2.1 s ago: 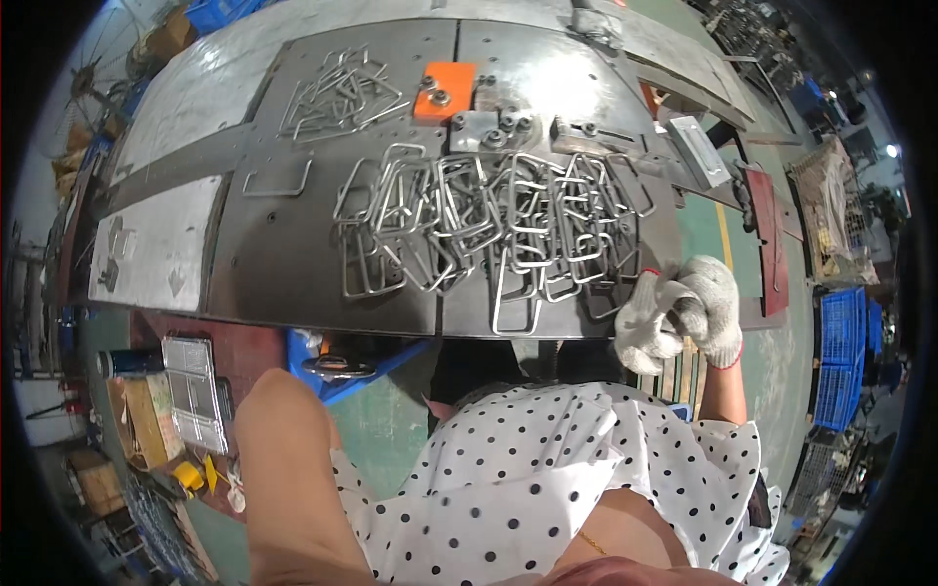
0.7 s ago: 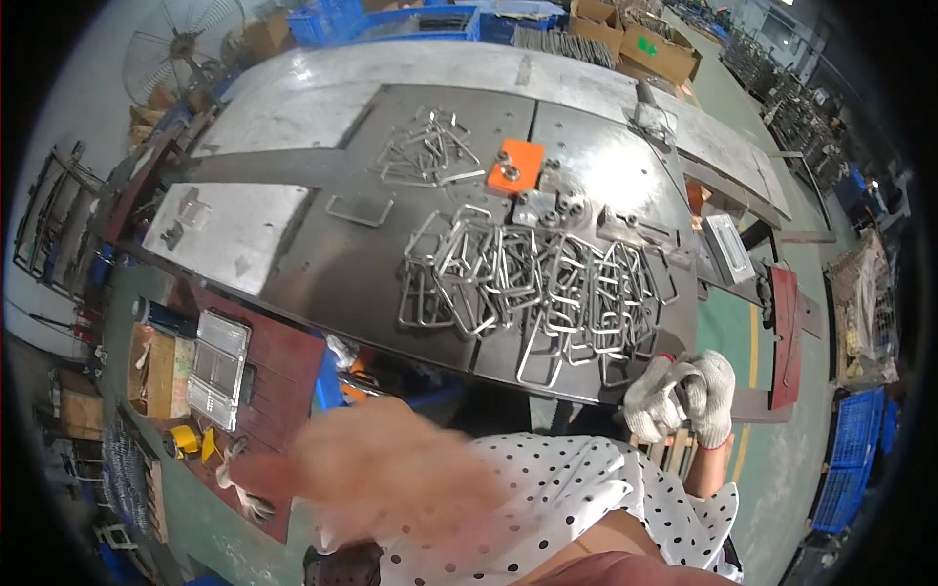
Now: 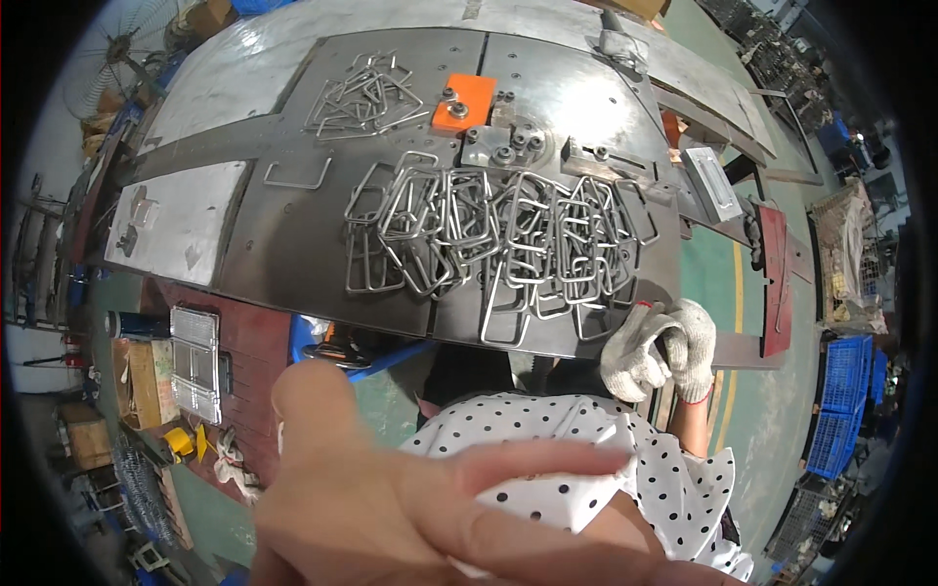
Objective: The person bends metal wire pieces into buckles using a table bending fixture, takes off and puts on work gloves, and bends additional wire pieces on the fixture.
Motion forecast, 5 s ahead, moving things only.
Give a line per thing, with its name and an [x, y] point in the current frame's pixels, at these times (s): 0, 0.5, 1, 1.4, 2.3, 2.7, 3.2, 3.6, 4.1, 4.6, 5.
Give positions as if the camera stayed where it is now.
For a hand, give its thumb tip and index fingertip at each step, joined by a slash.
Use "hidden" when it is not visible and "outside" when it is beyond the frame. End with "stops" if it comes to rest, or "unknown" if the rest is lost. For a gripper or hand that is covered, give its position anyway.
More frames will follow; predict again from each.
white knit work glove with red cuff: [635, 353] [632, 352] [646, 353] [647, 334] [644, 350] [644, 359] [645, 347] [677, 240] [570, 153] [532, 99] [538, 121]
left hand: outside [297, 460]/[338, 168] [540, 440]/[558, 420] [570, 496]/[602, 489] [350, 473]/[355, 467] [300, 352]/[299, 326] [361, 215]/[368, 176] [429, 120]/[449, 75] [565, 190]/[570, 143] [533, 39]/[534, 51] [587, 49]/[586, 43]
right hand: [659, 341]/[663, 328] [662, 334]/[664, 325] [671, 338]/[673, 329] [669, 335]/[670, 322] [674, 327]/[674, 322] [677, 336]/[678, 334] [671, 336]/[676, 331] [703, 162]/[688, 151] [609, 80]/[588, 82] [575, 76]/[572, 81] [557, 53]/[549, 73]

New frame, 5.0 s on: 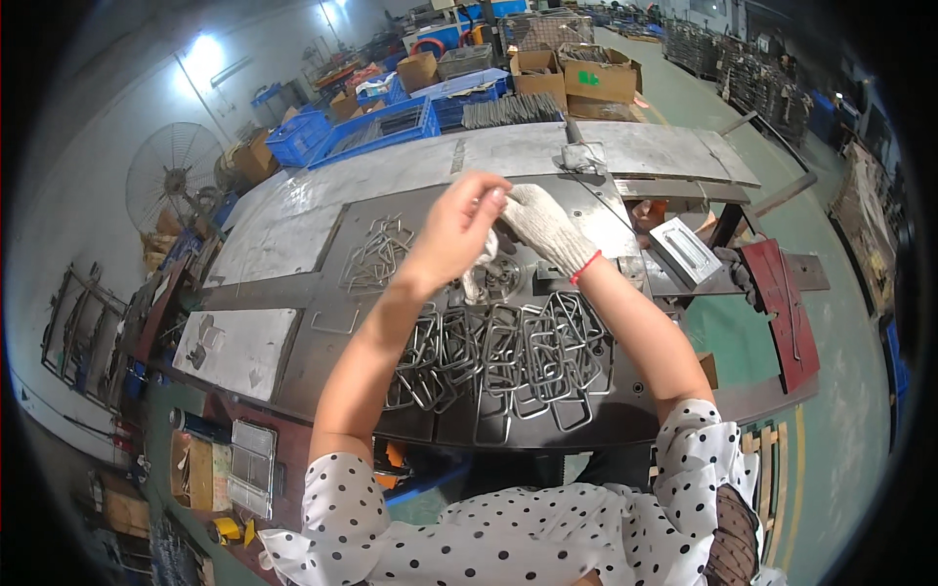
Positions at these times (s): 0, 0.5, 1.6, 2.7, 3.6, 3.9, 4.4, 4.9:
white knit work glove with red cuff: [481, 264] [502, 204] [493, 255] [506, 259] [500, 266] [516, 243] [531, 224] [521, 230]
left hand: [492, 197]/[494, 190] [466, 211]/[484, 198] outside unknown
right hand: [485, 203]/[490, 219] [437, 256]/[451, 249] [520, 249]/[523, 253] [535, 257]/[536, 259] [516, 267]/[511, 263] [520, 266]/[509, 253] [497, 309]/[514, 304] [477, 329]/[484, 302]

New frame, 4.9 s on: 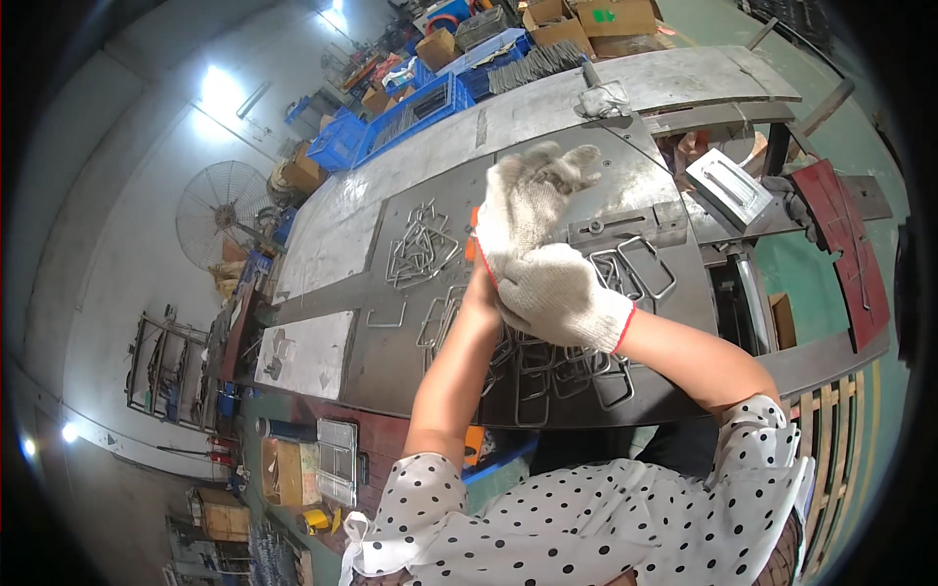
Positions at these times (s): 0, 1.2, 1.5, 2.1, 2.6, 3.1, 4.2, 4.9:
U-shaped metal wire piece: [385, 322] [385, 322] [385, 322] [385, 322] [394, 312] [393, 312] [405, 234] [423, 246]
U-shaped metal wire piece: hidden hidden hidden hidden [450, 259] [447, 232] [473, 195] [502, 215]
left hand: [484, 174]/[550, 171] [552, 162]/[544, 155] [541, 198]/[537, 195] [571, 226]/[562, 220] [403, 322]/[397, 302] [402, 325]/[396, 325] [416, 235]/[425, 224] [434, 243]/[445, 240]
right hand: [504, 308]/[507, 279] [515, 254]/[529, 228] [534, 222]/[534, 207] [484, 305]/[483, 304] [570, 223]/[567, 214] [460, 231]/[461, 226] [477, 200]/[479, 187] [494, 207]/[496, 197]

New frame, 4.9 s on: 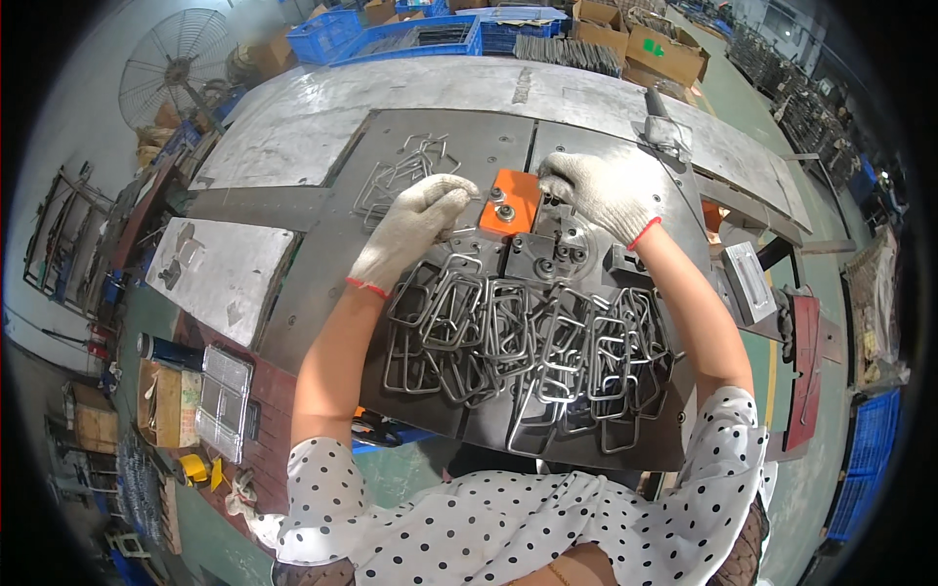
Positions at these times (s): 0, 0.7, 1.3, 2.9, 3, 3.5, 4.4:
U-shaped metal wire piece: [466, 201] [476, 189] [569, 203] [575, 212] [575, 211] [564, 214] [549, 207]
U-shaped metal wire piece: [542, 198] [554, 208] [559, 207] [556, 211] [555, 210] [556, 212] [553, 202]
left hand: [462, 197]/[474, 198] [454, 178]/[467, 190] [556, 187]/[560, 196] [558, 193]/[555, 203] [556, 191]/[553, 201] [456, 128]/[466, 136] [421, 229]/[422, 221]
right hand: [544, 187]/[545, 175] [590, 209]/[571, 198] [587, 213]/[570, 200] [583, 214]/[566, 202] [583, 213]/[565, 202] [586, 215]/[569, 203] [561, 188]/[555, 180]

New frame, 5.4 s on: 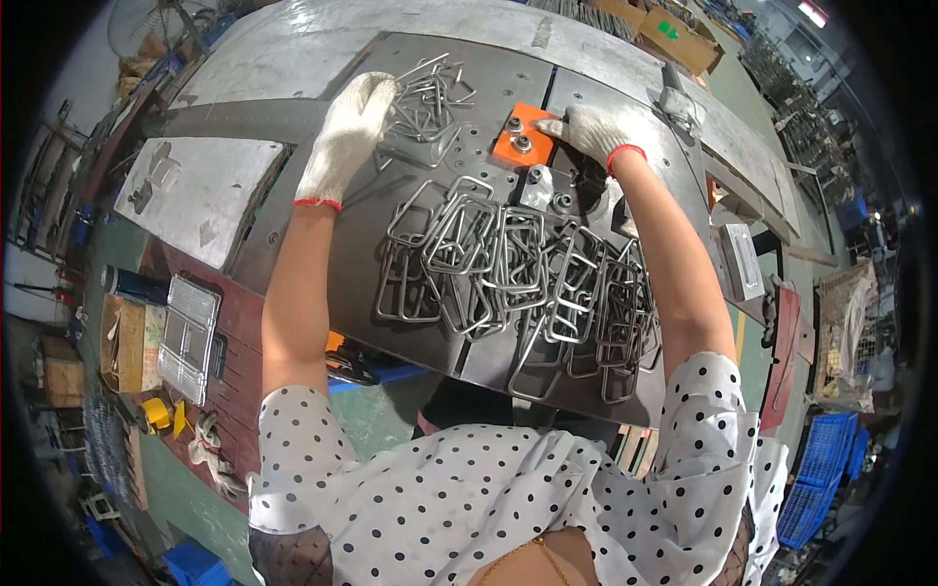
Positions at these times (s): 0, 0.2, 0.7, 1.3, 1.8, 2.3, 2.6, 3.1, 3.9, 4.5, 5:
U-shaped metal wire piece: [418, 70] [419, 69] [428, 78] [447, 121] [465, 99] [560, 137] [560, 139] [563, 151] stops
U-shaped metal wire piece: [410, 85] [412, 86] [425, 83] [437, 68] [438, 74] [433, 105] [433, 106] [425, 111] [416, 113] [412, 118] [537, 122]
left hand: [390, 88]/[394, 90] [390, 90]/[394, 90] [398, 100]/[397, 88] [409, 87]/[422, 91] [404, 90]/[427, 94] [413, 103]/[428, 104] [411, 103]/[429, 112] [411, 99]/[425, 110] [406, 101]/[417, 110] [401, 107]/[410, 115] [536, 83]/[537, 95]
right hand: [535, 126]/[566, 134] [537, 126]/[567, 135] [544, 120]/[568, 128] [504, 157]/[521, 153] [522, 131]/[498, 96] [585, 114]/[584, 103] [580, 128]/[578, 115] [550, 404]/[525, 376] [595, 404]/[577, 383] [606, 165]/[590, 145] [601, 163]/[577, 144]

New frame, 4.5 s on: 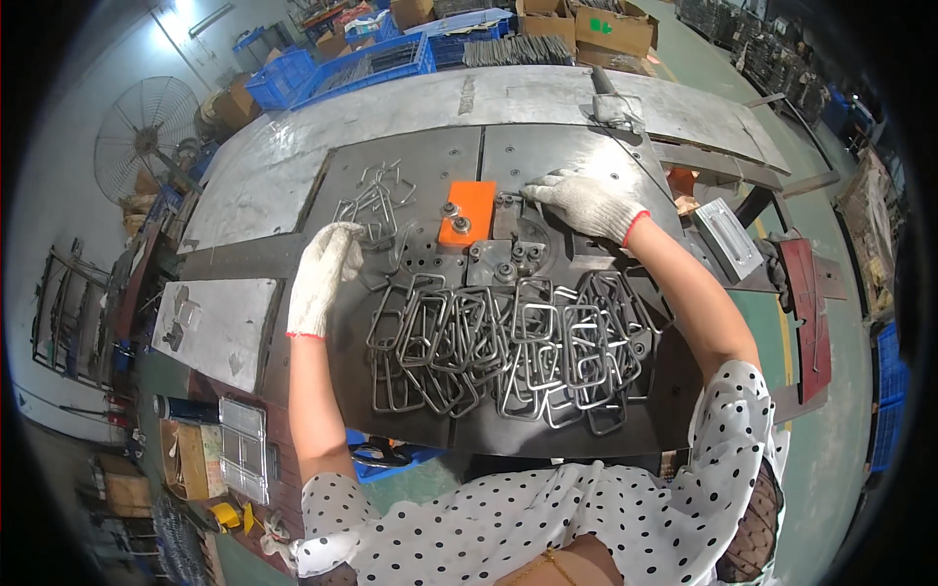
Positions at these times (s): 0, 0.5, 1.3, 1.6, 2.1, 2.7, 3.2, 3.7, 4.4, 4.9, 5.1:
U-shaped metal wire piece: [503, 207] [508, 205] [504, 206] [504, 205] [505, 207] [510, 206] [510, 208] [494, 208] [500, 200] [491, 209] [538, 188]
U-shaped metal wire piece: [359, 234] [453, 204] [499, 204] [499, 204] [501, 205] [507, 205] [506, 207] [492, 208] [499, 199] [493, 209] [543, 185]
U-shaped metal wire piece: hidden hidden hidden hidden hidden hidden hidden [337, 235] [333, 214] [364, 215] [348, 216]
left hand: [345, 231]/[358, 232] [435, 172]/[447, 177] [492, 193]/[498, 200] [492, 194]/[498, 202] [497, 193]/[501, 201] [501, 191]/[504, 199] [499, 189]/[502, 197] [337, 220]/[322, 205] [339, 228]/[325, 200] [367, 215]/[364, 196] [341, 209]/[337, 192]
right hand: [551, 204]/[531, 192] [547, 205]/[520, 195] [546, 208]/[520, 199] [547, 207]/[520, 198] [545, 206]/[518, 197] [546, 206]/[520, 196] [544, 205]/[518, 194] [545, 203]/[518, 193] [499, 184]/[507, 181] [483, 178]/[507, 182] [515, 162]/[535, 167]

